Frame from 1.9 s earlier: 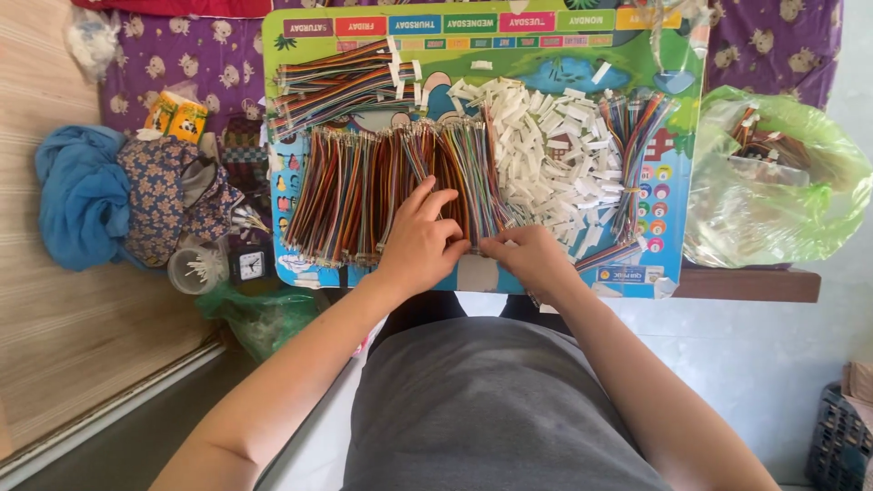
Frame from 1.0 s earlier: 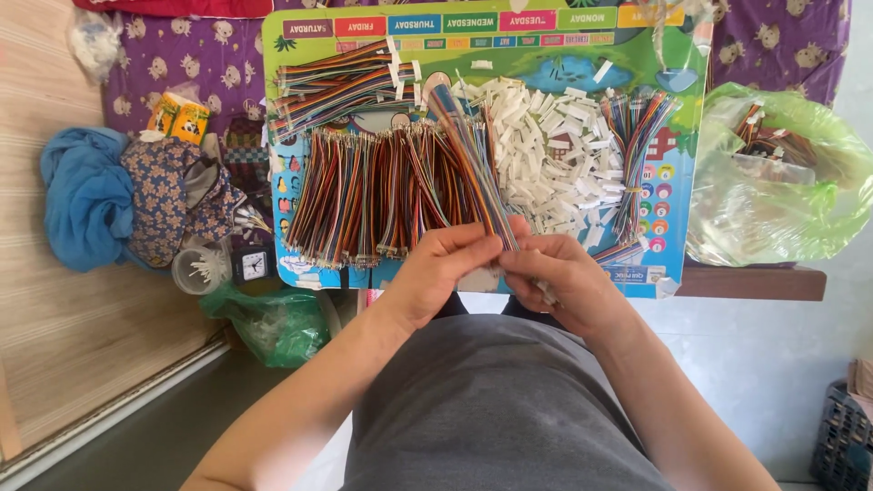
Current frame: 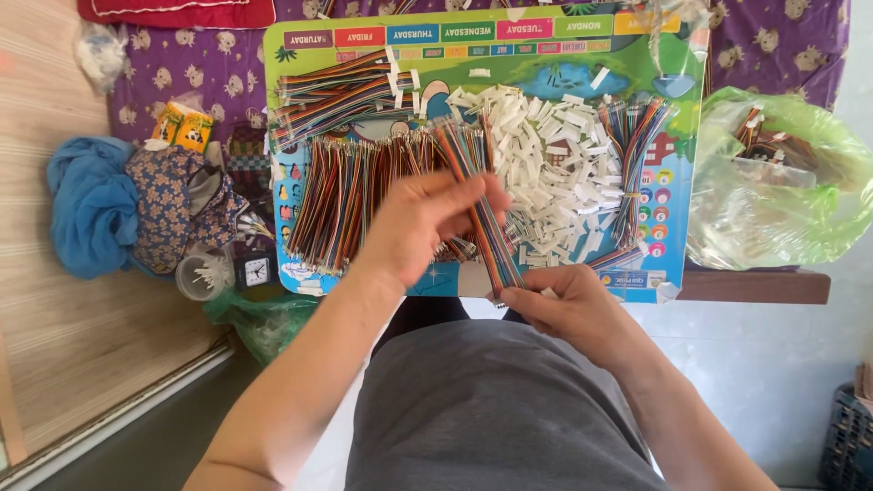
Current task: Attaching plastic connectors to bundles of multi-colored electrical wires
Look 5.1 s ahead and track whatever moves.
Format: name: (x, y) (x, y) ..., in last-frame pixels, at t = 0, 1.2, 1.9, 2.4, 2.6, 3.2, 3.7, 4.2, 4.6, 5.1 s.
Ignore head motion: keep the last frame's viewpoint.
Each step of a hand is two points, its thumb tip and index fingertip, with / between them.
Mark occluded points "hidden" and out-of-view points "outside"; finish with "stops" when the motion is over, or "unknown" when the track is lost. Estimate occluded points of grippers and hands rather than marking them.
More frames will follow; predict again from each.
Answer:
multi-colored ribbon wire: (479, 211) (506, 276) (490, 258) (483, 254) (475, 257) (472, 277) (462, 270) (464, 275) (453, 278) (444, 274)
handful of white plastic connectors: (548, 293) (593, 263) (584, 255) (576, 257) (562, 243) (566, 255) (566, 264) (566, 268) (579, 268) (582, 272)
left hand: (482, 179)/(498, 186) (557, 233)/(544, 260) (552, 225)/(554, 234) (534, 224)/(539, 231) (522, 224)/(528, 236) (526, 255)/(527, 263) (512, 241)/(515, 249) (523, 263)/(521, 271) (518, 269)/(515, 276) (517, 267)/(512, 274)
right hand: (499, 297)/(521, 326) (562, 218)/(538, 206) (549, 186)/(541, 193) (572, 176)/(538, 211) (586, 206)/(535, 186) (551, 234)/(532, 207) (544, 238)/(530, 218) (528, 252)/(519, 230) (535, 254)/(524, 241) (541, 259)/(535, 242)

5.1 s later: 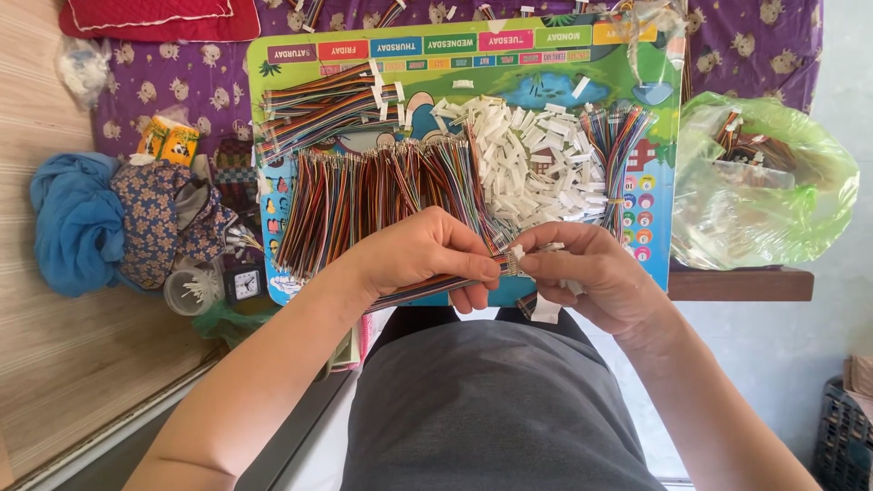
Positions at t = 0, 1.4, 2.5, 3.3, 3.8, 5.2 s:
multi-colored ribbon wire: (430, 286) (427, 276) (425, 267) (422, 256) (415, 256) (320, 99)
handful of white plastic connectors: (566, 280) (556, 262) (548, 261) (540, 259) (535, 264) (520, 252)
white plastic connector: (518, 255) (511, 263) (504, 258) (499, 254) (496, 261) hidden
left hand: (501, 278)/(497, 284) (495, 279)/(492, 282) (488, 262)/(491, 280) (479, 254)/(480, 275) (485, 262)/(475, 289) (369, 107)/(365, 80)
right hand: (526, 268)/(519, 251) (517, 274)/(514, 261) (505, 268)/(508, 255) (499, 268)/(498, 255) (498, 271)/(498, 260) (484, 250)/(498, 267)

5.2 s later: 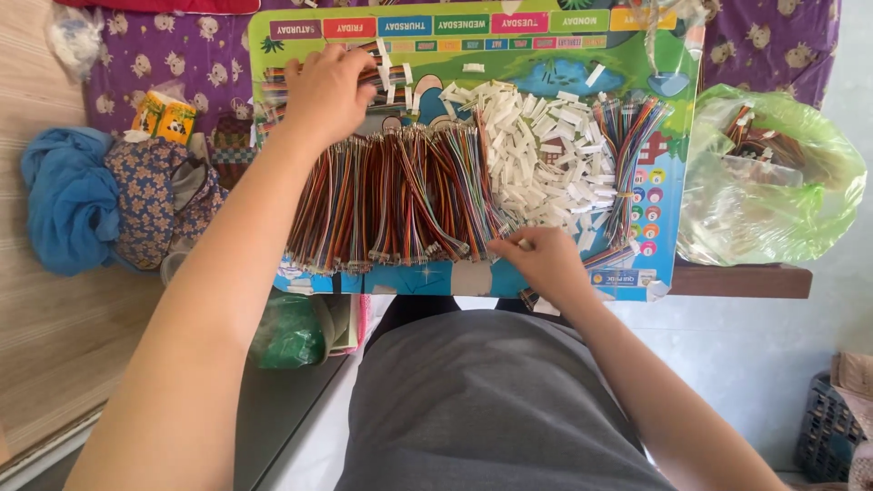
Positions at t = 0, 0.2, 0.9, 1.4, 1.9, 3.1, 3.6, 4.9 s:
multi-colored ribbon wire: hidden (470, 187) (491, 174) (490, 188) (480, 210) (485, 279) (474, 257) (463, 274)
handful of white plastic connectors: (525, 245) hidden hidden hidden hidden (577, 221) (571, 250) hidden
left hand: (376, 91)/(372, 63) (441, 204)/(439, 207) (493, 237)/(506, 232) (508, 222)/(517, 212) (483, 139)/(498, 140) (538, 243)/(532, 258) (535, 220)/(538, 236) (524, 260)/(530, 267)
right hand: (490, 242)/(502, 260) (476, 255)/(495, 259) (486, 258)/(501, 281) (489, 279)/(509, 295) (493, 315)/(497, 326) (516, 197)/(519, 202) (535, 188)/(525, 207) (534, 258)/(522, 239)

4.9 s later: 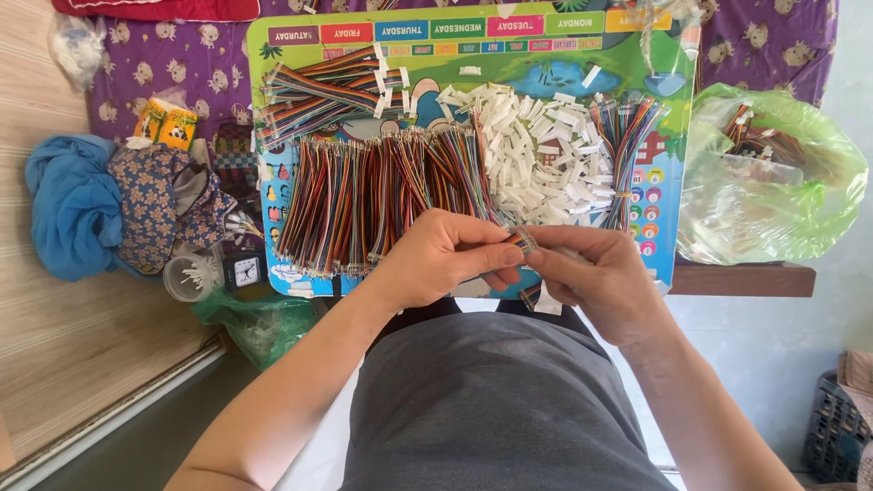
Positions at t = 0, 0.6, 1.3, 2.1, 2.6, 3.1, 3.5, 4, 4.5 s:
multi-colored ribbon wire: (461, 273) (448, 285) (444, 283) (434, 276) (432, 270) (429, 262) (426, 265) (416, 251) (410, 254)
handful of white plastic connectors: hidden (581, 286) (570, 273) (562, 259) (557, 258) (550, 256) (549, 262) (540, 259) (534, 261)
white plastic connector: hidden (532, 259) (522, 264) (512, 263) (515, 260) (507, 251) (506, 261) (497, 259) (497, 260)
left hand: (521, 258)/(527, 265) (516, 286)/(513, 288) (504, 284)/(502, 289) (499, 281)/(495, 286) (499, 277)/(494, 285) (497, 264)/(495, 278) (490, 261)/(486, 279) stops
right hand: (532, 257)/(520, 238) (544, 271)/(532, 247) (534, 273)/(527, 251) (523, 272)/(517, 255) (521, 267)/(511, 256) (510, 260)/(507, 249) (507, 266)/(505, 254) (500, 266)/(497, 253) (497, 265)/(497, 255)

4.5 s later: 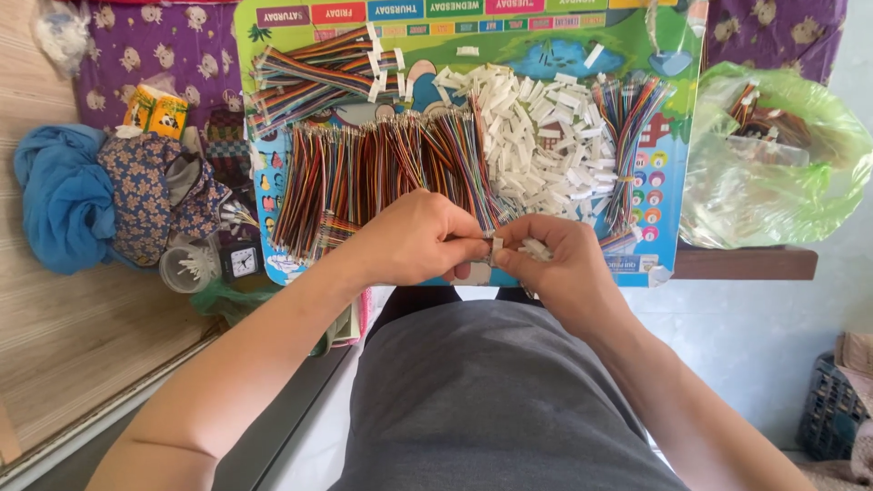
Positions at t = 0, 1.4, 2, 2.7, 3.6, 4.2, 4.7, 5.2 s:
multi-colored ribbon wire: (406, 243) (323, 64) stops
multi-colored ribbon wire: hidden (463, 178) (483, 155) (478, 163) (468, 201) (490, 264) (486, 269) (486, 270)
handful of white plastic connectors: (535, 248) (507, 230) hidden hidden hidden hidden (586, 241) hidden
white plastic connector: (496, 248) (379, 51) (384, 86) stops
left hand: (486, 245)/(483, 266) (375, 76)/(376, 57) (470, 237)/(482, 234) (498, 200)/(507, 203) (465, 131)/(481, 135) (527, 241)/(529, 247) stops
right hand: (496, 253)/(496, 243) (468, 227)/(474, 234) (487, 238)/(476, 241) (503, 251)/(505, 261) (502, 292)/(501, 301) (520, 207)/(517, 210) (554, 191)/(506, 203) (534, 206)/(524, 223)

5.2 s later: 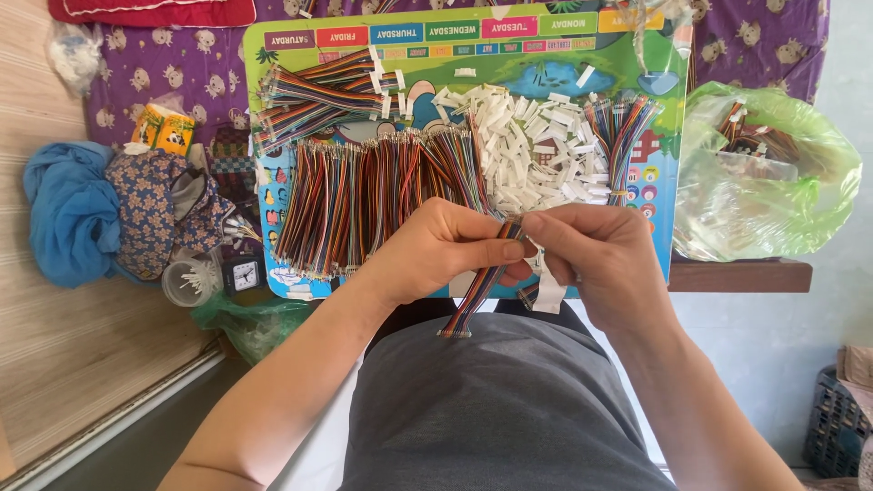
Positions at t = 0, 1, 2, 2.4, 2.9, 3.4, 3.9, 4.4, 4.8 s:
multi-colored ribbon wire: (483, 278) (467, 267) (459, 275) (451, 275) (441, 286) (437, 286) (435, 279) (432, 279) (428, 280)
handful of white plastic connectors: hidden hidden (550, 261) (550, 263) (556, 278) (563, 280) (561, 279) (558, 282) (553, 284)
white plastic connector: hidden hidden hidden (514, 230) (505, 252) (521, 257) (515, 253) (509, 257) (506, 257)
left hand: (523, 256)/(529, 257) (520, 233)/(523, 250) (502, 257)/(508, 260) (496, 254)/(502, 261) (506, 286)/(509, 289) (498, 283)/(499, 287) (499, 270)/(500, 276) (493, 273)/(491, 279) (488, 277)/(487, 283)
right hand: (528, 215)/(519, 233) (519, 202)/(509, 203) (531, 223)/(519, 203) (529, 219)/(513, 213) (516, 262)/(502, 229) (529, 261)/(515, 250) (528, 264)/(515, 249) (522, 266)/(510, 249) (514, 269)/(503, 249)

